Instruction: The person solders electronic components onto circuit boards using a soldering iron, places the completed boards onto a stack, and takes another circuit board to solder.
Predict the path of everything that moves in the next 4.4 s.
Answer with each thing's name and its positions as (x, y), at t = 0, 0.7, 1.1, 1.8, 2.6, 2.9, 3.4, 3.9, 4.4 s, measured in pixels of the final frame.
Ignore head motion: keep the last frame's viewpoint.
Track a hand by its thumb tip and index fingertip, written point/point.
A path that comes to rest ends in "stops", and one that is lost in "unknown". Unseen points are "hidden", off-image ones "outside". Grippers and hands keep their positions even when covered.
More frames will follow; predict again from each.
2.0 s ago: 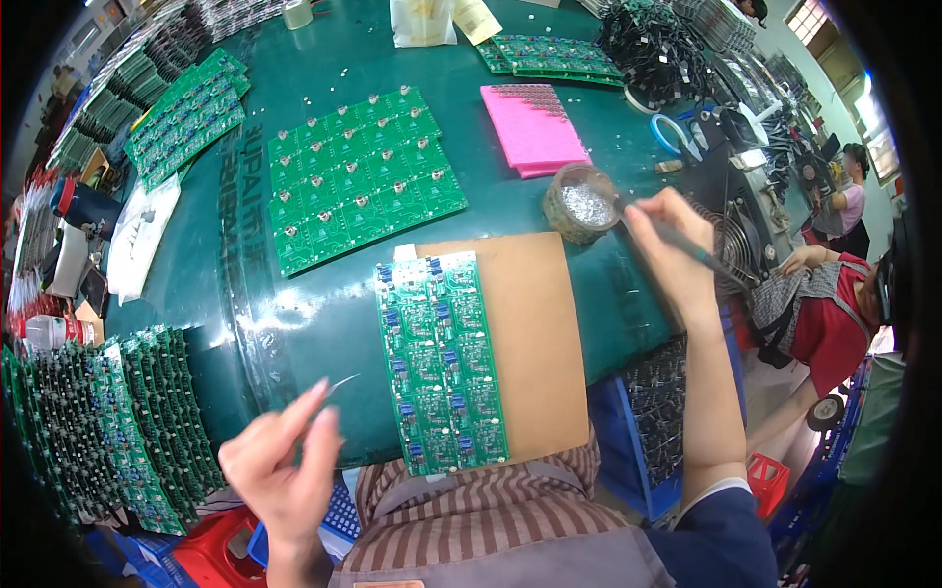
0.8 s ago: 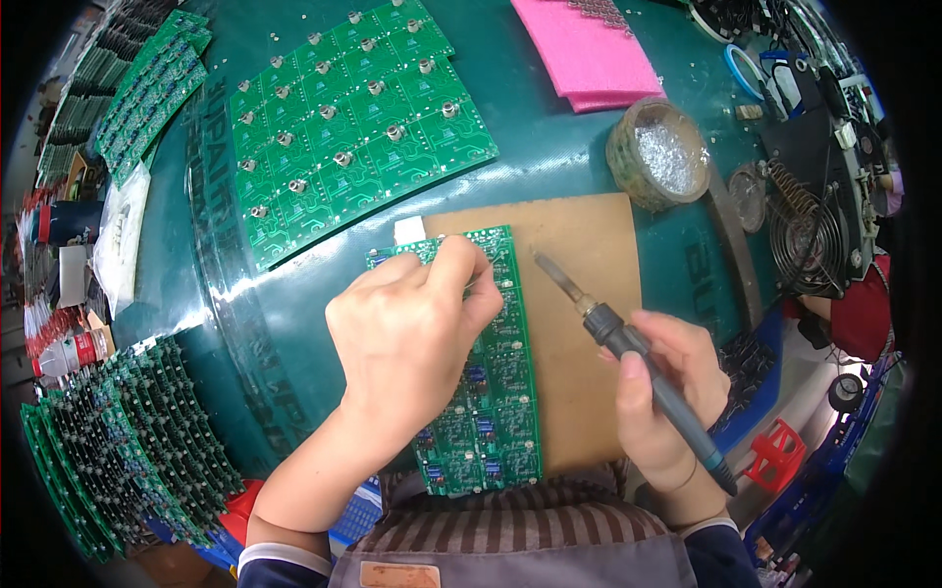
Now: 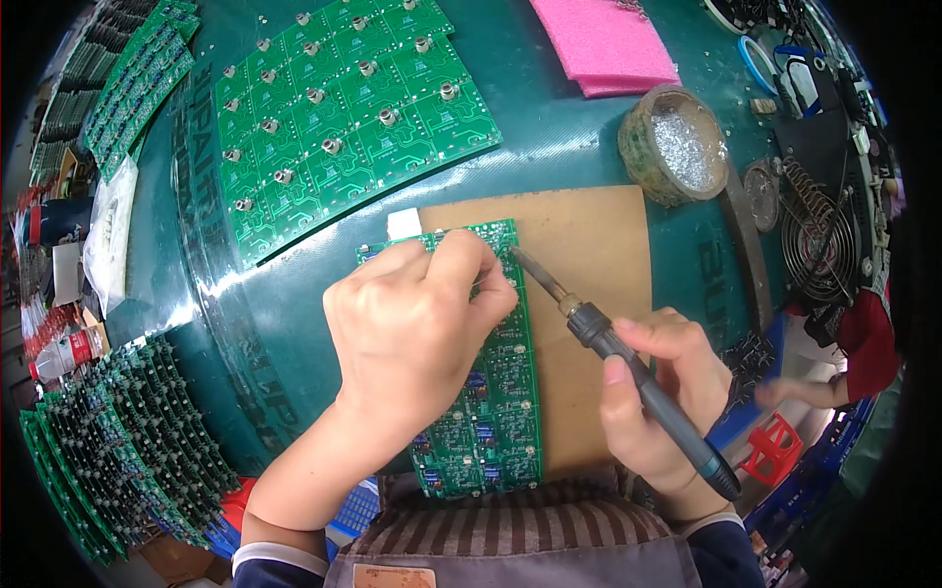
soldering iron: (621, 357) (610, 362) (612, 366) (642, 418) (607, 426) (619, 436) (607, 469) (598, 474) (622, 468)
left hand: (476, 269)/(469, 269) (481, 275)/(482, 264) (475, 278)/(484, 262) (490, 333)/(484, 342) (491, 339)/(503, 323) (485, 336)/(490, 325) (483, 398)/(498, 372) (492, 390)/(505, 378) (495, 389)/(504, 384)
right hand: (603, 363)/(624, 328) (599, 370)/(617, 334) (600, 374)/(621, 338) (634, 428)/(657, 393) (593, 433)/(611, 401) (608, 440)/(625, 410) (600, 474)/(615, 450) (589, 479)/(606, 456) (616, 471)/(635, 445)

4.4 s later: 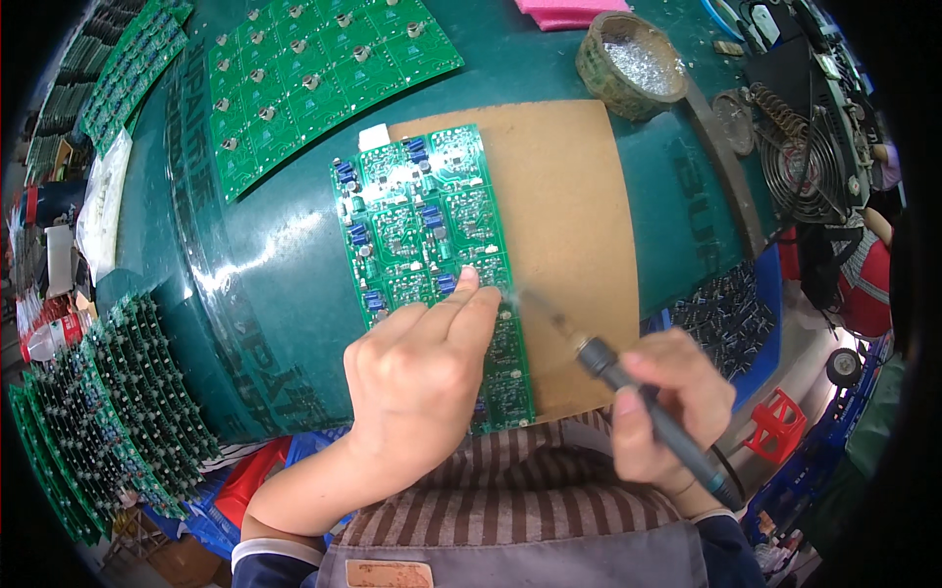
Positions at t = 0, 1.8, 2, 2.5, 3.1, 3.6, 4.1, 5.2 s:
soldering iron: (623, 385) (601, 445) (613, 450) (595, 478) (591, 484) (657, 440) (627, 231) (505, 262)
green circuit board panel: (430, 272) (430, 272) (430, 272) (430, 272) (430, 272) (430, 272) (446, 285) (446, 285)
brown cardboard sheet: (559, 253) (559, 253) (559, 253) (559, 253) (559, 253) (559, 253) (564, 261) (592, 238)
left hand: (474, 310)/(482, 299) (474, 371)/(489, 352) (479, 376)/(493, 356) (493, 407)/(497, 406) (493, 408)/(501, 402) (495, 405)/(502, 402) (378, 239)/(368, 225) (389, 201)/(381, 182)
right hand: (616, 392)/(634, 354) (594, 450)/(608, 424) (607, 458)/(622, 433) (587, 481)/(602, 462) (585, 487)/(600, 468) (656, 439)/(673, 416) (624, 215)/(639, 181) (502, 267)/(511, 234)

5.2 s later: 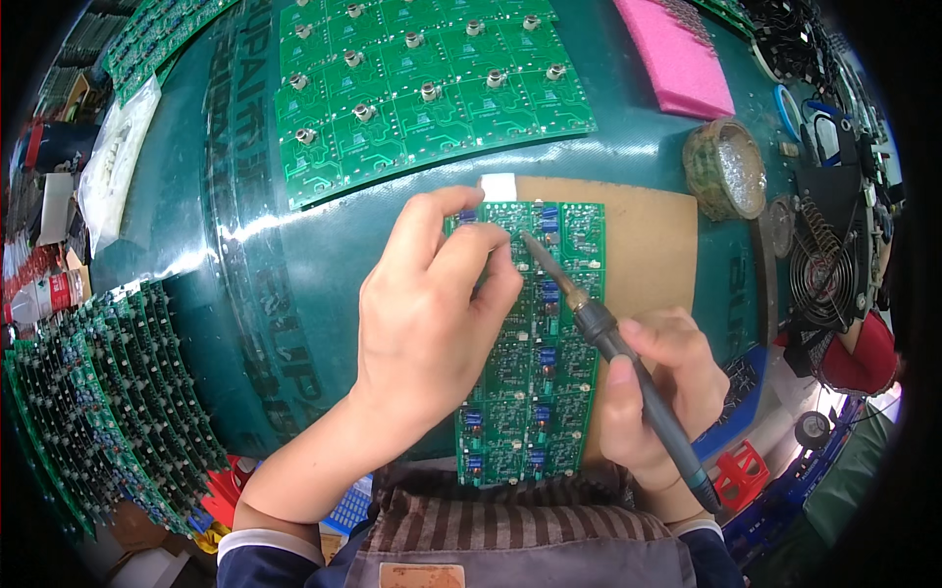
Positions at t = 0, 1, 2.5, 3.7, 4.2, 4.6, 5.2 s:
soldering iron: (617, 353) (607, 417) (594, 467) (727, 366) (588, 500) (583, 506) (579, 505)
solder wire: hidden hidden hidden hidden (495, 422) (476, 418) (464, 427)
left hand: (494, 255)/(498, 236) (487, 328)/(493, 316) (492, 385)/(498, 375) (472, 421)/(477, 412) (492, 429)/(494, 419) (491, 426)/(498, 421) (488, 427)/(502, 418)
right hand: (611, 356)/(628, 330) (601, 423)/(615, 395) (589, 473)/(605, 452) (720, 366)/(736, 344) (583, 502)/(594, 490) (580, 506)/(591, 493) (577, 507)/(591, 494)

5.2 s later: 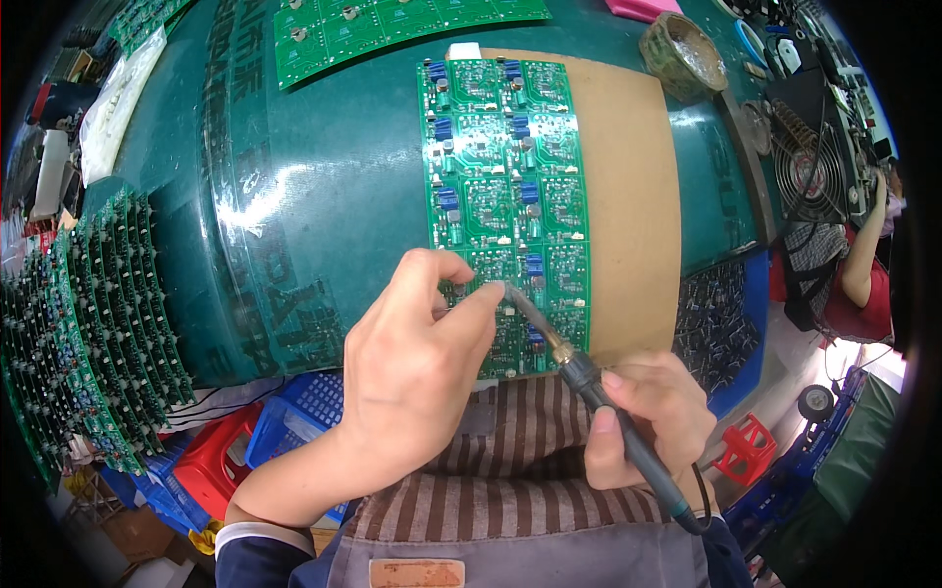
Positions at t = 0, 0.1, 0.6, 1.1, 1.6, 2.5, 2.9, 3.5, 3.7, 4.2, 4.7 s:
soldering iron: (599, 398) (615, 405) (599, 449) (594, 448) (589, 451) (748, 138) (591, 68) (721, 129) (700, 134) (703, 140) (708, 140)
green circuit board panel: (508, 209) (508, 209) (508, 209) (508, 209) (508, 209) (503, 212) (508, 214) (567, 243) (567, 259) (563, 266) (572, 266)
left hand: (477, 310)/(491, 289) (469, 317)/(486, 298) (472, 367)/(476, 362) (479, 358)/(488, 354) (478, 364)/(488, 353) (465, 356)/(432, 316) (472, 370)/(423, 303) (442, 377)/(429, 363) (416, 337)/(406, 311) (414, 330)/(412, 312) (406, 413)/(390, 276)
right hand: (597, 406)/(612, 376) (604, 410)/(620, 380) (592, 451)/(605, 428) (589, 450)/(603, 429) (583, 454)/(599, 430) (735, 112)/(735, 91) (547, 132)/(576, 62) (654, 160)/(698, 140) (647, 175)/(680, 161) (651, 179)/(682, 162) (658, 174)/(680, 154)

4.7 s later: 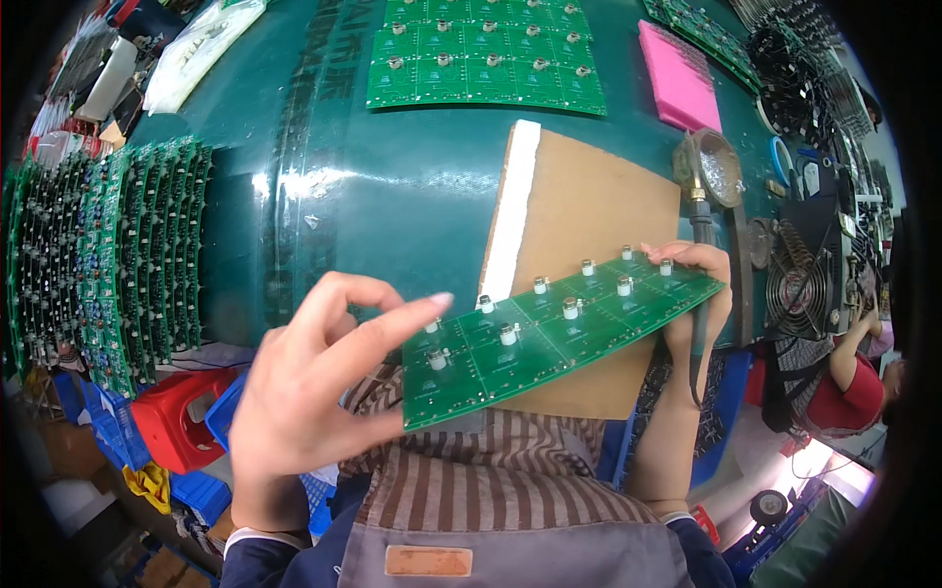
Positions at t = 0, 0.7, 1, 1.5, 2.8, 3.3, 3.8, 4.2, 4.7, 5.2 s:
soldering iron: (702, 247) (707, 246) (709, 241) (673, 303) (731, 104) (651, 66) (620, 82) (643, 98) (647, 184) (592, 289)
green circuit board panel: (559, 326) (564, 348) (569, 348) (295, 174) (181, 250) stops
green circuit board panel: (487, 71) (487, 71) (487, 71) (487, 71) (487, 71) (487, 71) (487, 71) (472, 125) (417, 268) (437, 327)
brown cardboard sheet: (586, 235) (586, 235) (586, 235) (586, 235) (453, 81) (481, 27) (479, 52) (470, 54) (449, 323) (472, 380)
left hand: (398, 409)/(421, 299) (402, 352)/(405, 336) (407, 357)/(420, 336) (219, 363)/(221, 377) (310, 310)/(299, 277) (363, 56)/(357, 58) (382, 72)/(364, 74) (364, 90)/(355, 88) (297, 322)/(274, 291) (330, 364)/(334, 372)
right hand: (652, 267)/(675, 254) (664, 272)/(685, 266) (670, 272)/(687, 265) (629, 372)/(665, 308) (618, 126)/(700, 104) (602, 43)/(632, 37) (579, 60)/(609, 50) (585, 80)/(626, 74) (579, 254)/(622, 214) (612, 359)/(587, 329)

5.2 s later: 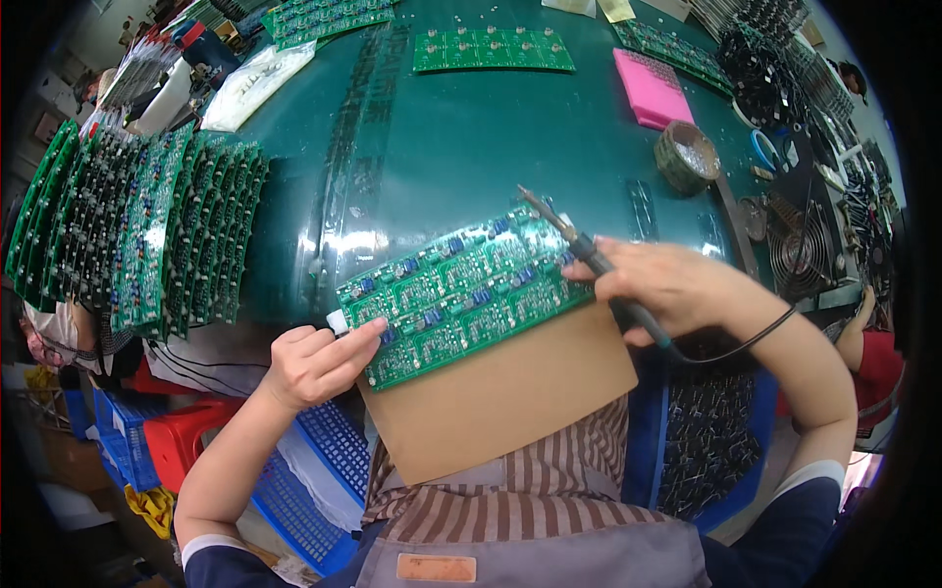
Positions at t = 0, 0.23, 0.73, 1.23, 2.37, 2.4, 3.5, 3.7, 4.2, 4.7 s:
soldering iron: (601, 265) (594, 219) (592, 174) (633, 190) (673, 202) (680, 202) (648, 229) (646, 229) (641, 225) (729, 243)
green circuit board panel: (464, 294) (477, 295) (539, 243) (547, 248) stops
brown cardboard sheet: (497, 382) (549, 354) (620, 306) (618, 281) stops
left hand: (362, 343)/(364, 349) (415, 386)/(417, 379) (539, 363)/(531, 350) (549, 216)/(565, 203) (557, 179)/(567, 166) (555, 172)/(564, 160) (555, 182)/(554, 171) (557, 182)/(555, 173) (555, 190)/(565, 174) (541, 209)/(558, 189)
right hand: (630, 335)/(601, 297) (615, 248)/(590, 234) (593, 190)/(573, 170) (556, 243)/(610, 202) (627, 229)/(639, 202) (638, 223)/(647, 200) (637, 233)/(651, 216) (635, 233)/(650, 216) (633, 234)/(648, 210) (727, 251)/(732, 234)

